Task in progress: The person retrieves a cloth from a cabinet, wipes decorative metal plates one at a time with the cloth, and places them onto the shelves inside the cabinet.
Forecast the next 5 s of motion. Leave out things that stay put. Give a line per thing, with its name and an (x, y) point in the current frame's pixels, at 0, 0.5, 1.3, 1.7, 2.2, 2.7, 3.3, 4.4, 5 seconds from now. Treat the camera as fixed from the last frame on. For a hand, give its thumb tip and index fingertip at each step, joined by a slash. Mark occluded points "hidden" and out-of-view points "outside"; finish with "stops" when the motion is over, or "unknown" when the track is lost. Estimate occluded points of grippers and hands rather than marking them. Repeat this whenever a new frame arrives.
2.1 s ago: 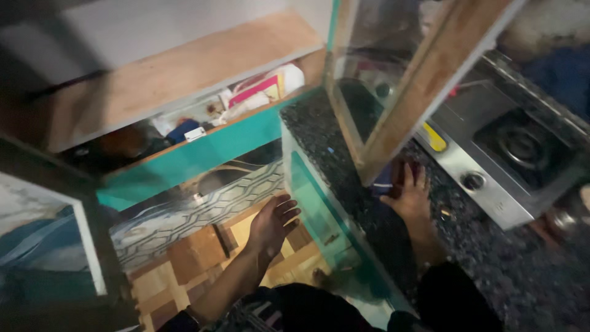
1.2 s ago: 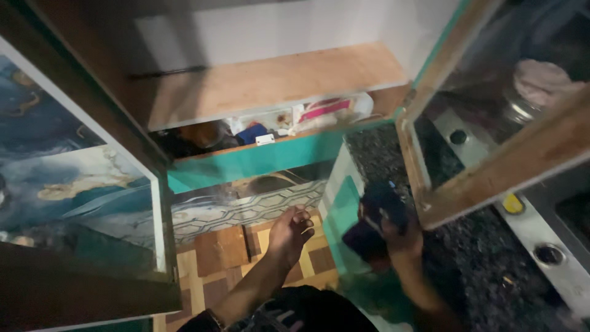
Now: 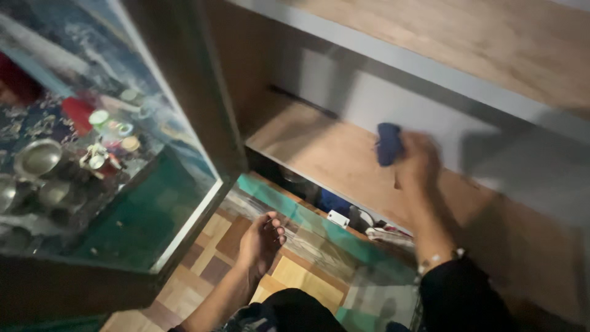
blue and red striped cloth: (390, 145) (273, 110) (244, 233) (533, 194) outside outside outside (228, 298) outside
left hand: (265, 215)/(274, 215) (242, 217)/(250, 215) (242, 217)/(266, 222) (231, 201)/(247, 197) (251, 200)/(258, 198) (254, 201)/(260, 197) (227, 216)/(232, 212) (132, 320)/(142, 295) (188, 323)/(213, 317)
right hand: (403, 144)/(402, 132) (276, 102)/(274, 97) (268, 267)/(256, 247) outside outside outside outside (259, 265)/(252, 236) outside

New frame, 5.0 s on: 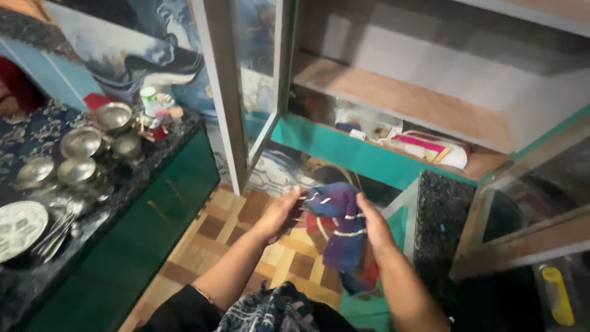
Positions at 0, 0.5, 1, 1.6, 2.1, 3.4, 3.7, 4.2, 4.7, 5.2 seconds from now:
blue and red striped cloth: (339, 231) (296, 223) (184, 313) (82, 305) (144, 263) (142, 196) (138, 197) (133, 204) stops
left hand: (294, 191)/(307, 194) (242, 237)/(250, 219) (154, 255)/(153, 251) (67, 280)/(91, 273) (68, 246)/(87, 235) (63, 255)/(75, 254) (60, 254)/(78, 263) (72, 258)/(78, 263) (69, 257)/(76, 262) (69, 260)/(72, 267)
right hand: (363, 198)/(347, 202) (342, 236)/(333, 216) (208, 331)/(195, 320) (203, 248)/(212, 228) (162, 234)/(159, 232) (144, 175)/(145, 168) (143, 178)/(141, 173) (135, 186)/(135, 183) stops

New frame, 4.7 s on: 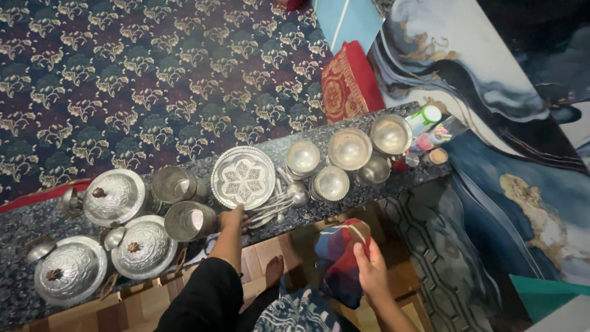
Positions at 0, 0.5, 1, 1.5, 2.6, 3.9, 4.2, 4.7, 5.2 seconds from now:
blue and red striped cloth: (341, 258) (342, 259) (343, 257) (348, 257) (397, 258) outside outside outside (313, 310)
engraved silver plate with beaded rim: (243, 178) (242, 178) (241, 179) (239, 175) (332, 296) outside outside outside outside
left hand: (243, 203)/(244, 211) (242, 206)/(240, 214) (239, 205)/(239, 213) (236, 188)/(234, 189) (285, 252)/(288, 241) (267, 324)/(282, 308) outside/(269, 312) outside/(283, 311) (252, 277)/(269, 254)
right hand: (358, 244)/(353, 231) (360, 243)/(354, 230) (361, 242)/(356, 228) (365, 243)/(360, 227) (392, 271)/(392, 258) (297, 316)/(304, 298) (315, 311)/(332, 296) (328, 307)/(347, 284) outside/(291, 302)

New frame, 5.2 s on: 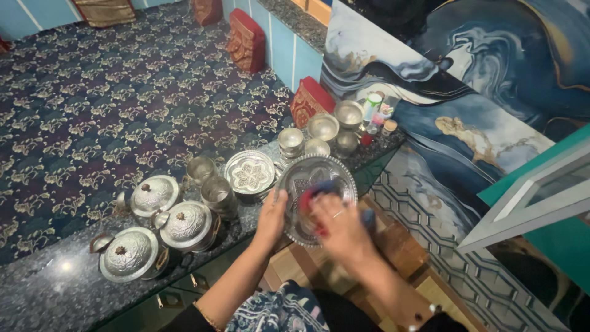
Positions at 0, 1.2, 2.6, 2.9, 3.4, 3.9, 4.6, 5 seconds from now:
blue and red striped cloth: (330, 203) (325, 209) (318, 246) (342, 240) (331, 217) (341, 237) (326, 237) (329, 241)
engraved silver plate with beaded rim: (316, 199) (304, 201) (302, 198) (317, 200) (302, 200) (313, 212) (309, 219) (325, 208)
left hand: (282, 193)/(289, 184) (264, 197)/(278, 192) (267, 187)/(272, 176) (271, 185)/(286, 193) (262, 186)/(278, 181) (276, 195)/(296, 196) (303, 208)/(297, 222) (296, 212)/(293, 226)
right hand: (319, 230)/(314, 201) (324, 215)/(329, 188) (326, 238)/(315, 219) (359, 200)/(356, 189) (332, 223)/(332, 194) (332, 187)/(335, 171) (326, 181)/(323, 179) (367, 192)/(350, 187)

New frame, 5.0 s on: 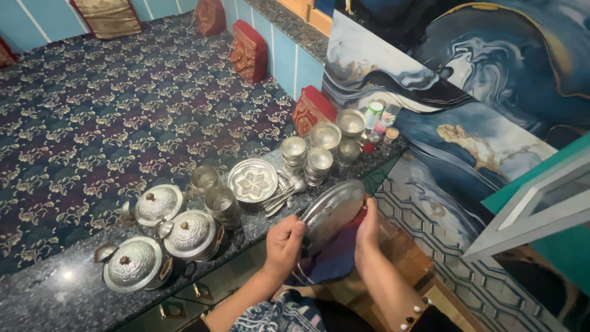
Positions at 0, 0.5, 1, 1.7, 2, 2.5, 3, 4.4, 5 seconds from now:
blue and red striped cloth: (334, 251) (389, 205) (332, 249) (384, 215) (341, 236) (319, 219) (323, 247) (341, 237) (299, 216)
engraved silver plate with beaded rim: (330, 218) (314, 237) (328, 218) (315, 238) (313, 230) (313, 203) (312, 217) (298, 210) (317, 208)
left hand: (301, 222)/(298, 236) (316, 235)/(314, 230) (297, 222)/(289, 240) (325, 241)/(318, 233) (286, 207)/(290, 226) (258, 205)/(282, 201) (285, 213)/(288, 232) (267, 203)/(284, 199) (270, 199)/(296, 197)
right hand: (371, 201)/(354, 197) (310, 211)/(322, 210) (377, 186)/(358, 186) (313, 208)/(325, 211) (333, 197)/(336, 176) (286, 250)/(281, 230) (337, 181)/(336, 174) (349, 212)/(341, 192) (298, 229)/(282, 208)

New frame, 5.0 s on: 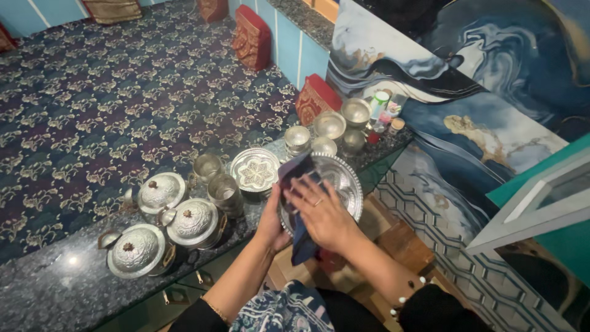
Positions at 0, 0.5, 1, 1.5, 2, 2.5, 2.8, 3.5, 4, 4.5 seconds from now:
blue and red striped cloth: (302, 203) (297, 199) (296, 211) (334, 201) (330, 195) (307, 216) (302, 202) (346, 215) (337, 187) (341, 227)
left hand: (274, 184)/(300, 184) (266, 185)/(286, 187) (284, 179)/(303, 184) (285, 187)/(307, 188) (283, 191)/(300, 185) (270, 181)/(289, 186) (287, 181)/(304, 190) (285, 191)/(309, 194) (278, 194)/(290, 186) (270, 187)/(293, 189)
right hand: (301, 216)/(285, 194) (292, 241)/(288, 208) (306, 233)/(295, 207) (338, 200)/(342, 170) (334, 194)/(326, 163) (320, 251)/(300, 228) (308, 234)/(294, 209) (313, 226)/(293, 197) (319, 218)/(333, 183) (321, 249)/(299, 228)

